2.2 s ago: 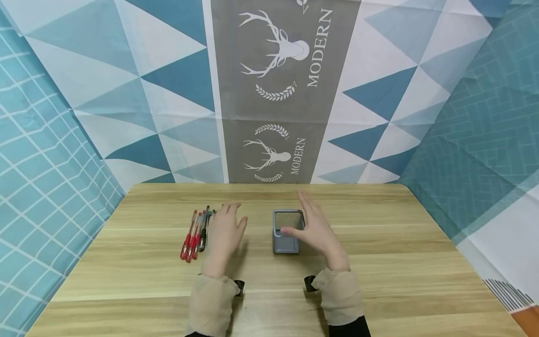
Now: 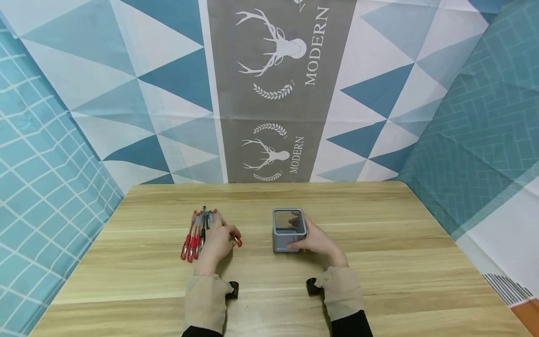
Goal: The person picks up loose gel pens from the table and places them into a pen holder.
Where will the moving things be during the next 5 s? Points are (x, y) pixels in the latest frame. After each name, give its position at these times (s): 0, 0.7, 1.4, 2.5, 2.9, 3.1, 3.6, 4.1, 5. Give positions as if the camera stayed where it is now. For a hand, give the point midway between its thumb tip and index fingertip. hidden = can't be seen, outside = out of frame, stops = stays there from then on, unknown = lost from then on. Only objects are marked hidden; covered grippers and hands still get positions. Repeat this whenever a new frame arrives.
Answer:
red gel pen: (228, 228) (230, 230) (229, 222) (221, 207) (234, 206) (236, 205) (252, 204) (269, 209) (279, 221)
left hand: (232, 241) (234, 243) (233, 228) (222, 205) (225, 200) (226, 198) (239, 195) (259, 202) (276, 215)

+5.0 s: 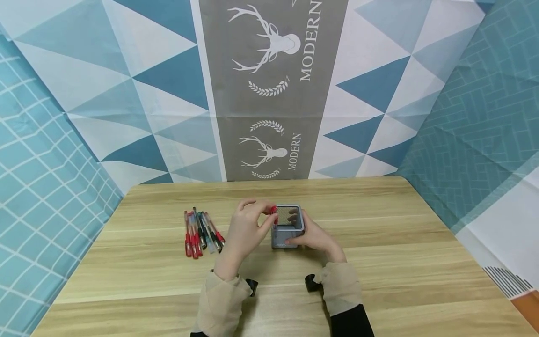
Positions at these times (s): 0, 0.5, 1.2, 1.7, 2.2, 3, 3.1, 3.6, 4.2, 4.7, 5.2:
red gel pen: (275, 218) (277, 221) (277, 226) (277, 229) stops
red gel pen: (215, 228) (215, 228) (215, 228) (215, 228) (215, 228) (215, 228) (215, 228) (215, 228) (213, 224) (217, 223) (222, 219)
left hand: (272, 212) (274, 219) (273, 225) (273, 230) (271, 222) (235, 228) (230, 231) (223, 241) (225, 243) (232, 241) (236, 228)

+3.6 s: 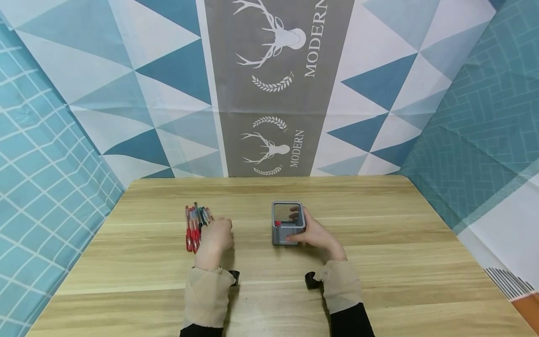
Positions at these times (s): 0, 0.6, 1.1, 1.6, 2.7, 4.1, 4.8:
red gel pen: (211, 217) (215, 220) (219, 219) (225, 215) (230, 204) (251, 203) (275, 207)
left hand: (224, 237) (226, 239) (233, 237) (237, 224) (231, 203) (242, 194) (264, 198)

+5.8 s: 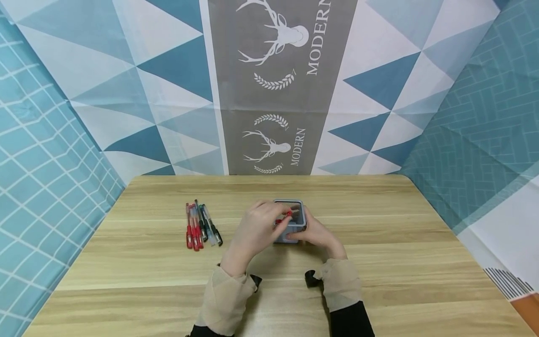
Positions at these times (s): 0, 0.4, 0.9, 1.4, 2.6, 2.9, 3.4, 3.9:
red gel pen: (289, 216) (287, 220) (284, 223) stops
left hand: (286, 216) (282, 219) (278, 223) (277, 223) (262, 206) (248, 203) (236, 204) (223, 205)

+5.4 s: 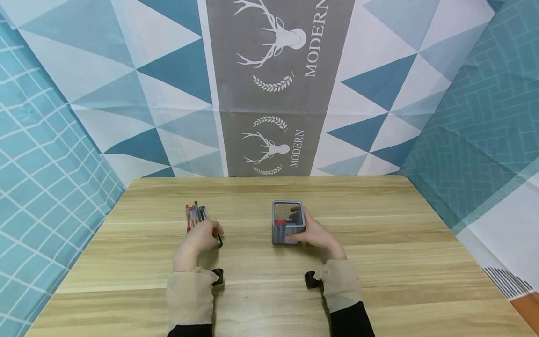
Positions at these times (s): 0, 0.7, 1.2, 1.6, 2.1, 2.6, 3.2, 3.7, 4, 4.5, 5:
black gel pen: (213, 228) (213, 228) (214, 224) (213, 223) (215, 222) (216, 220) (217, 214) (221, 207) (222, 203) (226, 202) (229, 201)
left hand: (211, 241) (213, 239) (217, 236) (218, 234) (219, 233) (222, 229) (221, 218) (220, 207) (220, 203) (221, 200) (224, 199)

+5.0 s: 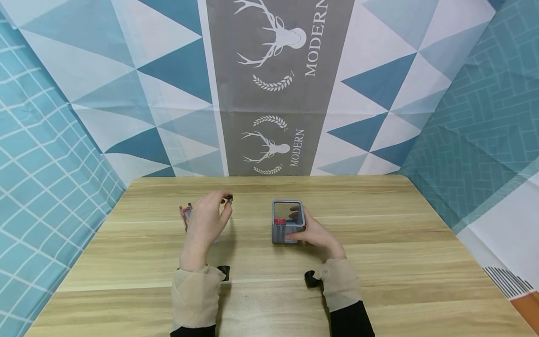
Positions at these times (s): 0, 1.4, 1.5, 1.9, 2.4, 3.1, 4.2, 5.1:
black gel pen: (229, 200) (272, 203) (278, 206) (286, 212) (289, 216) hidden hidden (289, 222)
left hand: (224, 199) (259, 203) (267, 205) (278, 211) (287, 216) (291, 218) stops

